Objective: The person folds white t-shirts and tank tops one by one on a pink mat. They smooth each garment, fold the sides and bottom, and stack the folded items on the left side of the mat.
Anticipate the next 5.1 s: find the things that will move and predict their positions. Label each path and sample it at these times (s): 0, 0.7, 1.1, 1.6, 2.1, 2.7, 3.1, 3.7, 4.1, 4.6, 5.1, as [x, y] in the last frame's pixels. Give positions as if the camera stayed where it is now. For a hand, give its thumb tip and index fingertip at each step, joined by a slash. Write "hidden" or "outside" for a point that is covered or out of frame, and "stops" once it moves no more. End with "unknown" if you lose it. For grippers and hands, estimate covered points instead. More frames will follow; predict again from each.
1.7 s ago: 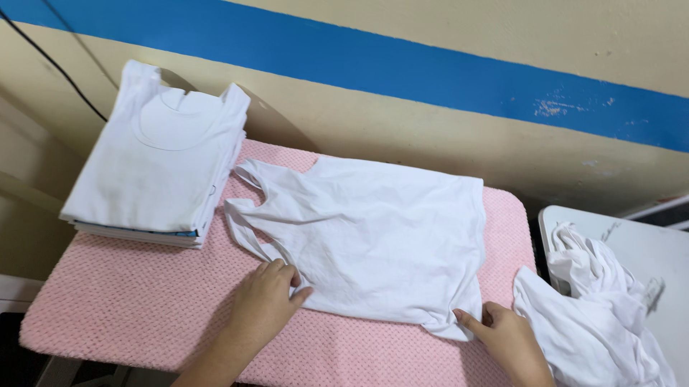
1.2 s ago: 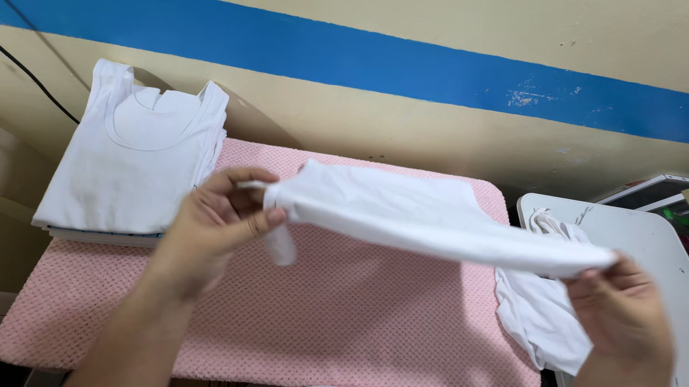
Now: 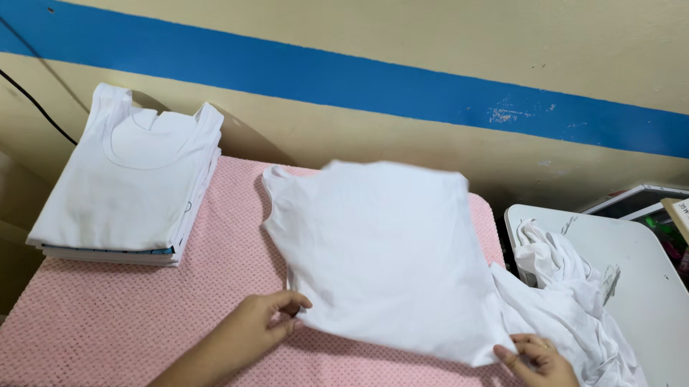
white tank top: [385, 258] [378, 273] [379, 269] [367, 264] [364, 266] [366, 266] [356, 259] [350, 256] [354, 255] [355, 254] [361, 254]
left hand: [303, 322]/[313, 301] [264, 279]/[265, 256] [271, 240]/[265, 233] [247, 222]/[241, 223] [217, 252]/[217, 234] [258, 212]/[270, 203] [234, 205]/[241, 196] [248, 192]/[246, 170] [226, 203]/[238, 192] [240, 203]/[241, 194] [241, 266]/[234, 238]
right hand: [503, 351]/[509, 351] [436, 326]/[447, 306] [342, 330]/[355, 278] [349, 331]/[358, 282] [352, 330]/[360, 283] [352, 253]/[359, 219] [349, 214]/[362, 187] [348, 214]/[363, 188] [349, 215]/[363, 190] [336, 182]/[344, 177] [300, 249]/[305, 238]

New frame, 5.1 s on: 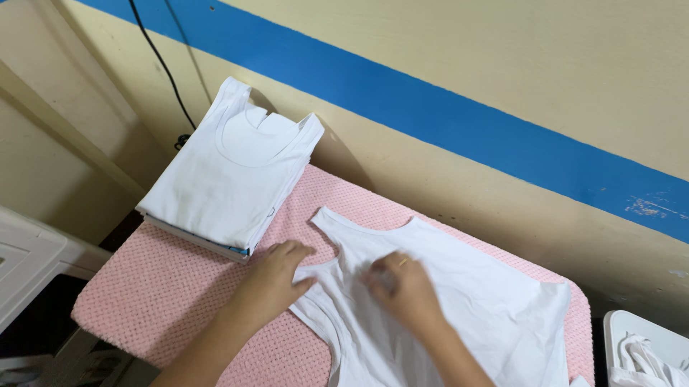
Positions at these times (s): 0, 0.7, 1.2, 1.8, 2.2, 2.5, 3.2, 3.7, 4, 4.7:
white tank top: [431, 310] [426, 324] [427, 334] [425, 343] [446, 354] [446, 354] [442, 343] [431, 350] stops
crumpled bunch of white garments: [642, 365] [642, 365] [642, 365] outside outside outside stops
left hand: [309, 279]/[310, 250] [274, 296]/[279, 286] outside outside [416, 342]/[415, 321] [433, 256]/[429, 242] [439, 228]/[426, 222] [445, 231]/[446, 221] [467, 294]/[476, 271] [423, 305]/[429, 279]
right hand: [368, 281]/[375, 272] outside/[326, 369] outside outside outside outside [594, 315]/[605, 310] [582, 296]/[606, 284] [475, 308]/[489, 277] [491, 359]/[508, 330]

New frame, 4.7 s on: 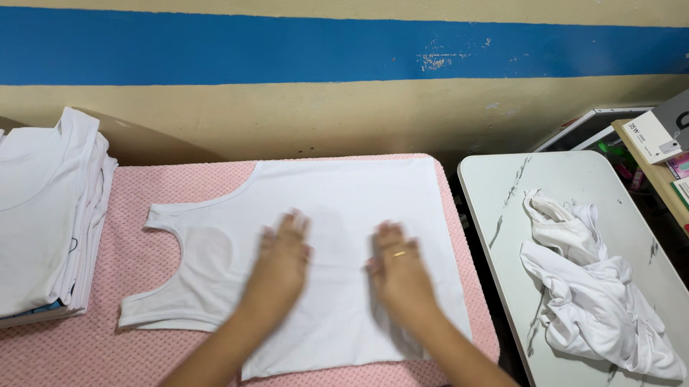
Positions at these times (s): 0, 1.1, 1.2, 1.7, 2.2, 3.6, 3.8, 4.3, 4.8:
white tank top: [318, 267] [318, 267] [318, 267] [318, 267] [318, 267] [317, 216] [324, 228] [349, 222] [353, 224]
left hand: [303, 249]/[301, 223] [102, 261]/outside unknown
right hand: [375, 260]/[382, 229] [442, 207]/[494, 104] [451, 149]/outside unknown

